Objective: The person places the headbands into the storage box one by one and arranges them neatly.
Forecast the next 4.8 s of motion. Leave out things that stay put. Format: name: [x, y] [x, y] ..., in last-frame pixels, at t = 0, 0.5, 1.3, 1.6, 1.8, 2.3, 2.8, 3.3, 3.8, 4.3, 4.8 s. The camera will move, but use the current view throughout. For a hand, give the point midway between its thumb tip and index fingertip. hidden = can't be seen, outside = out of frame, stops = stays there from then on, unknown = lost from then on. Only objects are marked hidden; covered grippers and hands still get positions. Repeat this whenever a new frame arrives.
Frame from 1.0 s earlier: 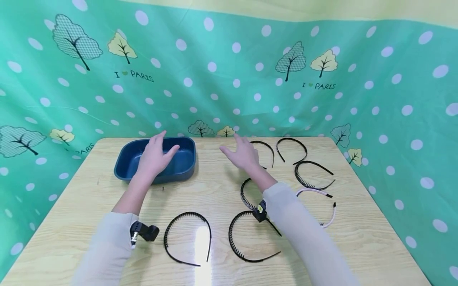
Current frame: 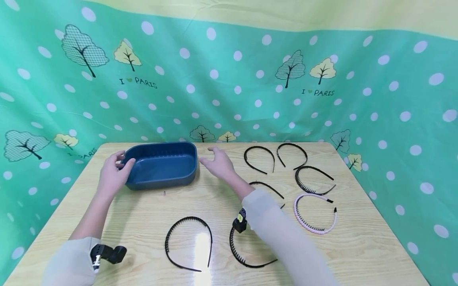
dark blue storage box: [160, 165] [160, 165] [158, 165] [159, 165] [161, 165] [168, 165] [178, 163] [189, 161] [201, 160] [206, 162] [209, 163]
left hand: [122, 154] [109, 161] [116, 166] [117, 167] [119, 168] [127, 166] [137, 163] [148, 162] [160, 161] [167, 162] [169, 163]
right hand: [201, 152] [194, 159] [190, 163] [191, 163] [193, 163] [200, 163] [209, 162] [221, 161] [232, 162] [238, 163] [240, 165]

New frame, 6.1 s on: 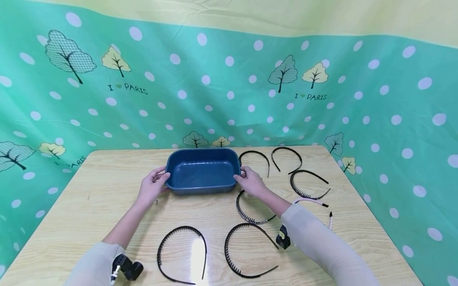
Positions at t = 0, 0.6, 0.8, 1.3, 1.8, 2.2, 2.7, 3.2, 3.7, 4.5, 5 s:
left hand: [163, 170] [162, 166] [163, 164] [166, 159] stops
right hand: [234, 172] [235, 171] [234, 171] [235, 171] [237, 171] [244, 175] [259, 179] [270, 184] [278, 192] [292, 202] [293, 204]

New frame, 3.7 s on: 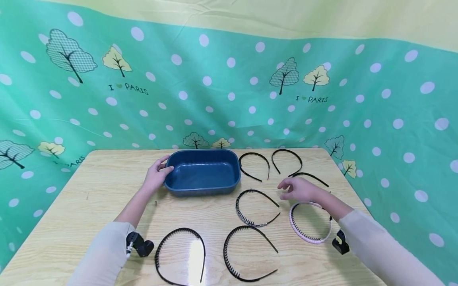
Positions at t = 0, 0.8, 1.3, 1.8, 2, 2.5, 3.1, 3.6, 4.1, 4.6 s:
pink toothed headband: [310, 222] [310, 222] [313, 223] [312, 222] [312, 222] [313, 224] [312, 224] [309, 221] [302, 217] [299, 215]
right hand: [278, 194] [293, 205] [294, 207] [293, 208] [292, 208] [293, 209] [293, 207] [295, 204] [294, 200] [294, 196]

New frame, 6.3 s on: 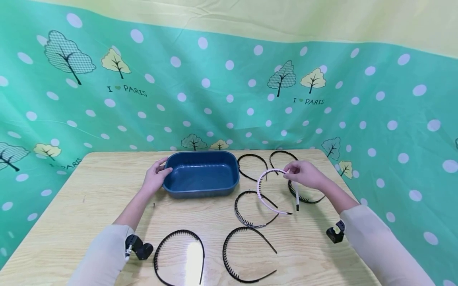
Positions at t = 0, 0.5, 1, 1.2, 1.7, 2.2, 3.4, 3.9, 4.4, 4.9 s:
pink toothed headband: [278, 191] [272, 188] [266, 182] [263, 181] [258, 176] [254, 172] [247, 166] [245, 164] [240, 163] [235, 162]
right hand: [282, 176] [278, 172] [274, 167] [272, 167] [268, 162] [265, 159] [259, 154] [257, 153] [252, 152] [247, 151]

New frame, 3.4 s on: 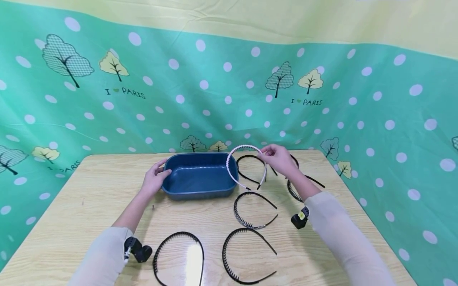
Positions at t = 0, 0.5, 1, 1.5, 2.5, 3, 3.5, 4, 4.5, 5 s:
pink toothed headband: [246, 167] [244, 165] [239, 164] [234, 163] [221, 163] [215, 164] [208, 167] [206, 170] [202, 172] [202, 173]
right hand: [257, 155] [255, 154] [250, 153] [246, 152] [234, 152] [228, 154] [220, 157] [217, 160] [214, 162] [213, 164]

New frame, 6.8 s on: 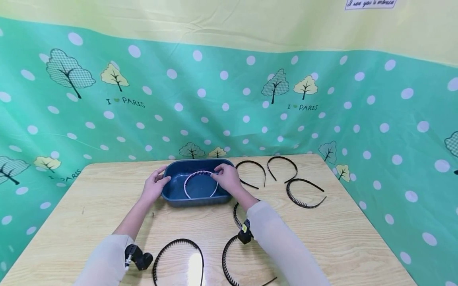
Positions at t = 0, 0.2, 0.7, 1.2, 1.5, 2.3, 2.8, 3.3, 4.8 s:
right hand: [210, 173] [209, 173] [210, 171] [218, 169] [227, 167] [259, 165] [279, 167] [291, 172] [290, 183]

